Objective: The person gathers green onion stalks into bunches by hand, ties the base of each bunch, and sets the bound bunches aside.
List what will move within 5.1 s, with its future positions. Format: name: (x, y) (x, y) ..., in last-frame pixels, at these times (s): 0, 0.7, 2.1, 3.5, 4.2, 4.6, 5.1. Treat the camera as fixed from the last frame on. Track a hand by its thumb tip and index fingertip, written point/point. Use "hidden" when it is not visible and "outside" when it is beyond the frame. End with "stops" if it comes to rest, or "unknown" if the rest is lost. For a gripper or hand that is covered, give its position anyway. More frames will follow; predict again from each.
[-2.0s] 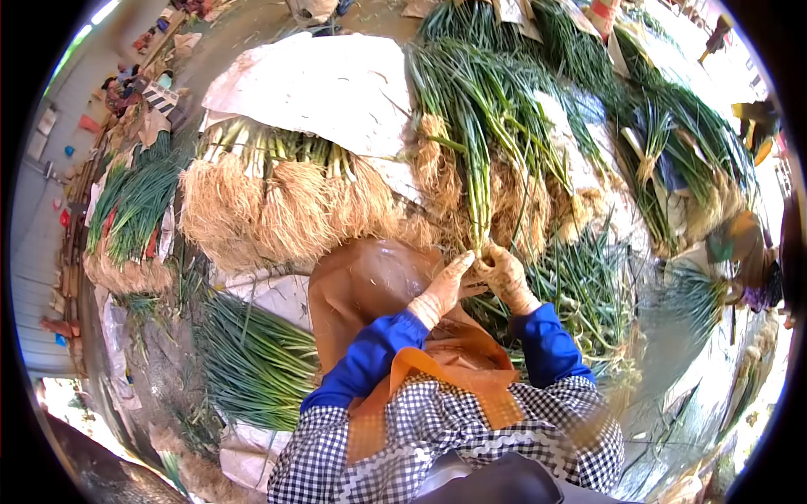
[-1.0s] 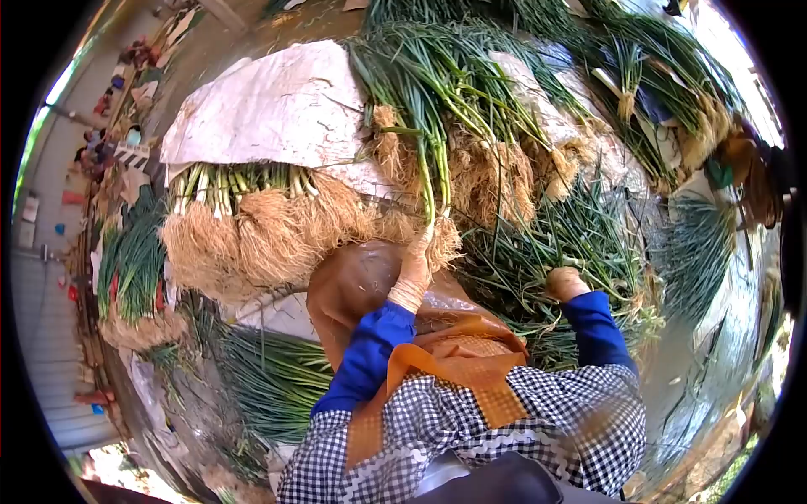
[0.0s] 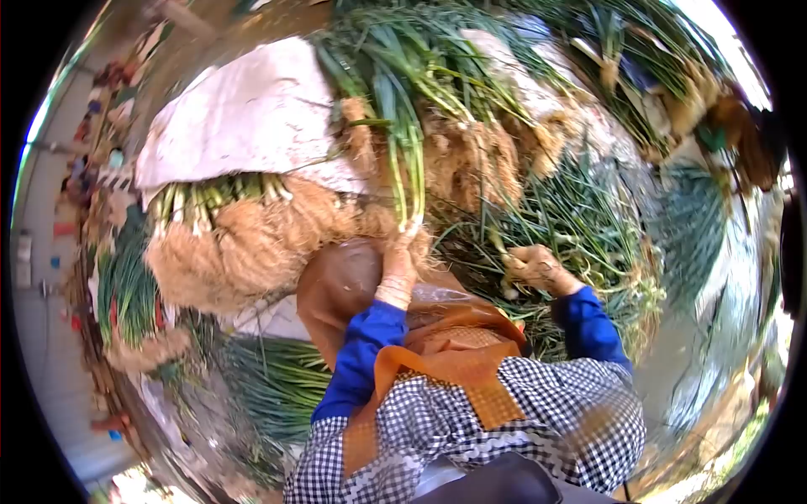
bunch of green onions: (405, 157) (404, 155) (395, 151) (412, 159) (399, 152) (414, 154) (386, 151)
left hand: (413, 227)/(414, 221) (423, 232)/(418, 223) (412, 230)/(403, 219) (439, 237)/(432, 232) (433, 233)/(428, 223) (445, 247)/(442, 232) (410, 246)/(424, 237)
right hand: (505, 259)/(510, 274) (421, 174)/(435, 177) (432, 217)/(434, 217) (436, 180)/(452, 178) (548, 288)/(543, 281) (441, 150)/(431, 148) (398, 188)/(390, 192)

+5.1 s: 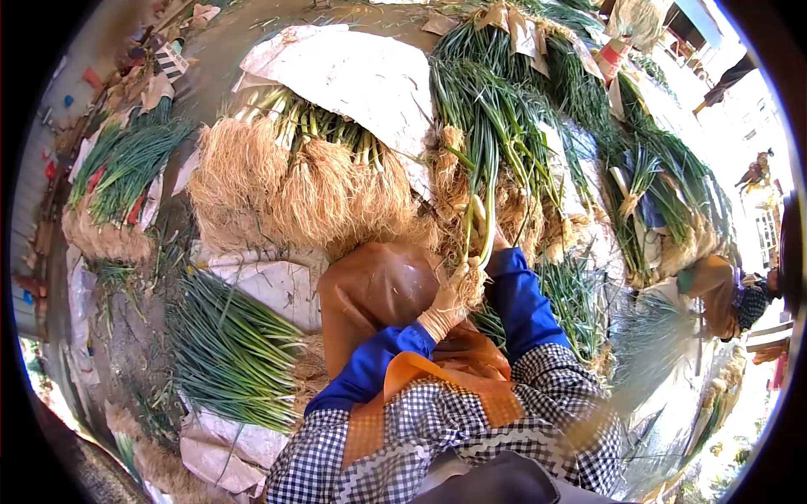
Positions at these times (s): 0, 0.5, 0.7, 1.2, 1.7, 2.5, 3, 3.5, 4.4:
bunch of green onions: (484, 183) (484, 201) (488, 204) (483, 196) (480, 176) (473, 210) (480, 208) (472, 212) (477, 214)
left hand: (464, 263)/(478, 261) (461, 266)/(470, 269) (468, 265)/(476, 265) (478, 266)/(482, 260) (484, 247)/(491, 247) (482, 280)/(479, 280) (487, 275)/(489, 274) (482, 278)/(478, 279) (485, 276)/(484, 273)
right hand: (479, 214)/(464, 215) (515, 315)/(519, 317) (515, 273)/(514, 262) (489, 252)/(492, 258) (513, 175)/(514, 180) (508, 252)/(502, 261) (509, 236)/(504, 231) (505, 242)/(507, 244) (493, 271)/(502, 285)

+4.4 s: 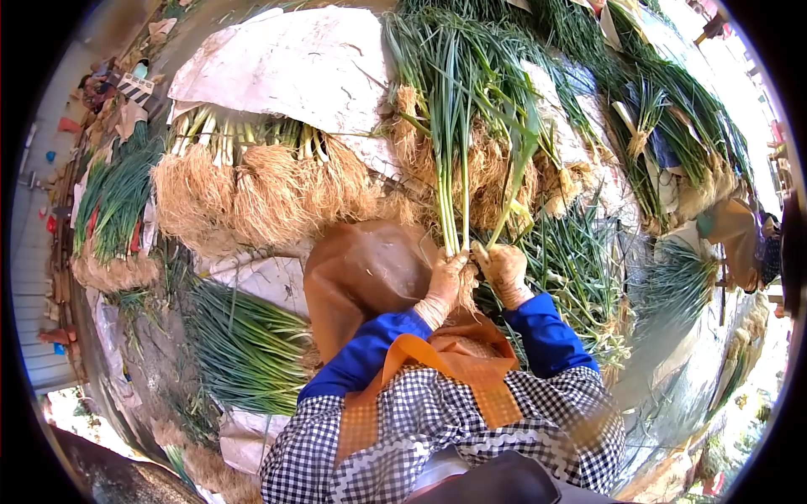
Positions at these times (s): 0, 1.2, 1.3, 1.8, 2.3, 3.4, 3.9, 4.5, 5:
bunch of green onions: (449, 183) (383, 148) (388, 151) (413, 183) (407, 184) (409, 185) (403, 178) (400, 185) (398, 181)
left hand: (466, 251)/(466, 247) (417, 224)/(422, 205) (432, 225)/(434, 216) (459, 246)/(461, 240) (457, 255)/(452, 246) (450, 245)/(447, 238) (449, 251)/(444, 238) (440, 246)/(442, 235) (432, 240)/(434, 230)
right hand: (474, 245)/(487, 258) (500, 140)/(510, 143) (496, 158)/(503, 162) (498, 249)/(496, 239) (460, 195)/(465, 195) (517, 266)/(519, 274) (437, 171)/(429, 182) (501, 229)/(497, 229) (488, 289)/(493, 289)

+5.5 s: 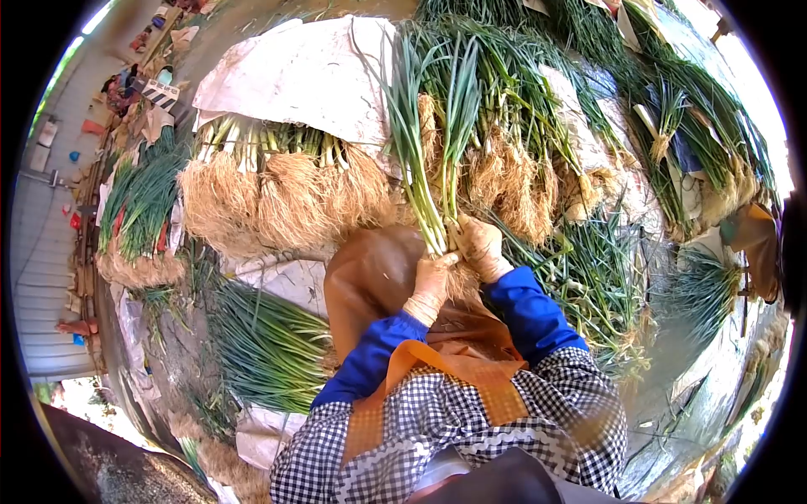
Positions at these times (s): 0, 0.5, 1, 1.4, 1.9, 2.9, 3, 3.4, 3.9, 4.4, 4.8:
bunch of green onions: (424, 189) (423, 187) (417, 189) (418, 188) (399, 182) (398, 174) (395, 175) (431, 191) (431, 194) (435, 198) (439, 203)
left hand: (458, 253)/(454, 240) (454, 250)/(457, 242) (448, 249)/(449, 243) (448, 247)/(450, 237) (430, 242)/(437, 233) (430, 245)/(441, 232) (423, 247)/(437, 232) (475, 267)/(478, 259) (473, 263)/(473, 256) (478, 276)/(477, 266) (481, 267)/(486, 260)
right hand: (451, 227)/(457, 229) (494, 246)/(489, 237) (470, 210)/(470, 216) (526, 253)/(533, 248) (499, 209)/(495, 219) (490, 161)/(491, 162) (498, 198)/(491, 193) (489, 219)/(502, 206) (506, 274)/(514, 283) (477, 217)/(480, 222) (502, 276)/(510, 282)

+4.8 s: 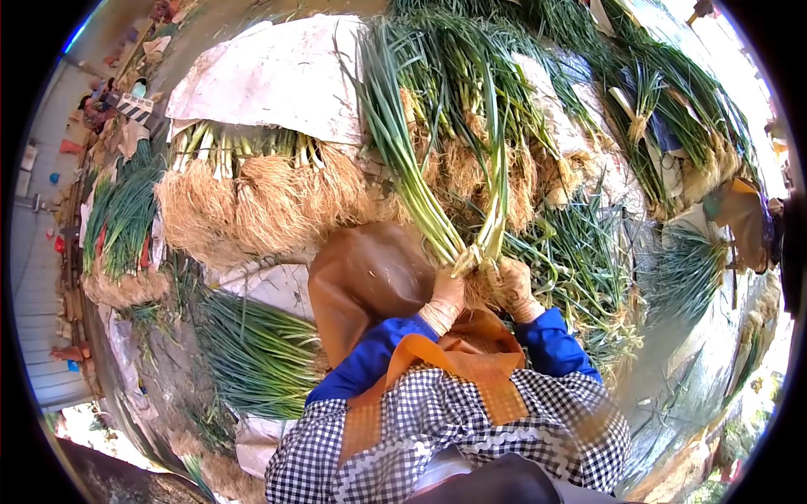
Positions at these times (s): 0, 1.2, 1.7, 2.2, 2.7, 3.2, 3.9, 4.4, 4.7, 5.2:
bunch of green onions: (417, 195) (412, 183) (402, 186) (392, 187) (403, 190) (401, 188) (378, 167) (393, 168) (412, 187) (405, 183)
thin green onion stalk: hidden hidden hidden hidden hidden hidden hidden (482, 156) (486, 185) (498, 194)
left hand: (464, 257)/(469, 250) (456, 254)/(461, 246) (441, 259)/(451, 248) (417, 263)/(429, 256) (448, 254)/(443, 242) (446, 253)/(445, 243) (392, 241)/(408, 236) (436, 235)/(449, 228) (463, 253)/(463, 247) (455, 245)/(455, 236)
right hand: (486, 264)/(495, 270) (472, 234)/(463, 231) (513, 245)/(514, 237) (427, 230)/(424, 231) (450, 237)/(458, 216) (493, 240)/(496, 231) (527, 203)/(534, 201) (472, 213)/(478, 214) (479, 210)/(492, 208) (552, 270)/(558, 272)

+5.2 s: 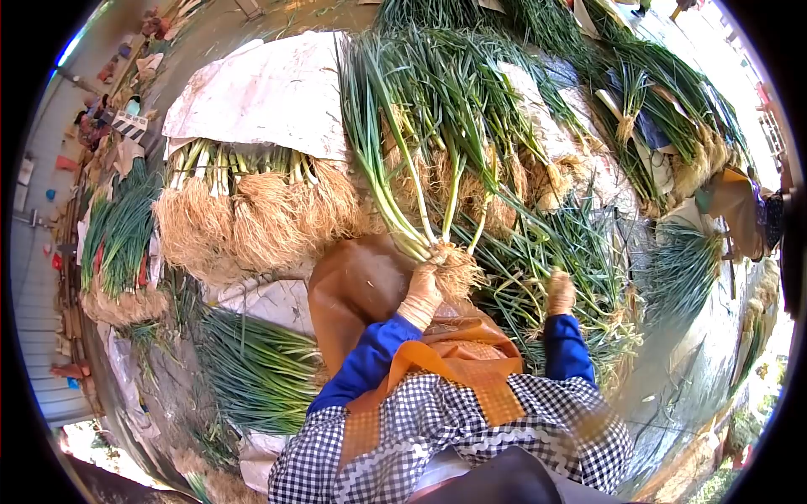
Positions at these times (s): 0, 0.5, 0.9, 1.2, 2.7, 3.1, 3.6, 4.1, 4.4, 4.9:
bunch of green onions: (397, 195) (405, 197) (411, 199) (407, 198) (418, 219) (415, 213) (406, 213) (413, 207) (398, 205) (415, 209)
thin green onion stalk: (488, 202) (481, 200) (476, 198) (474, 202) (541, 292) (590, 206) hidden hidden hidden hidden
left hand: (448, 254)/(448, 246) (454, 264)/(455, 254) (463, 265)/(457, 253) (453, 261)/(446, 249) (452, 286)/(471, 285) (450, 283)/(466, 271) (444, 277)/(458, 263) (443, 265)/(463, 257) (439, 264)/(448, 251) (446, 274)/(459, 268)
right hand: (547, 274)/(553, 276) (473, 191)/(465, 199) (484, 192)/(493, 177) (463, 271)/(461, 269) (478, 339)/(472, 329) (629, 142)/(625, 120) (491, 274)/(482, 253) (494, 314)/(487, 315) (533, 314)/(528, 313) (474, 304)/(463, 310)

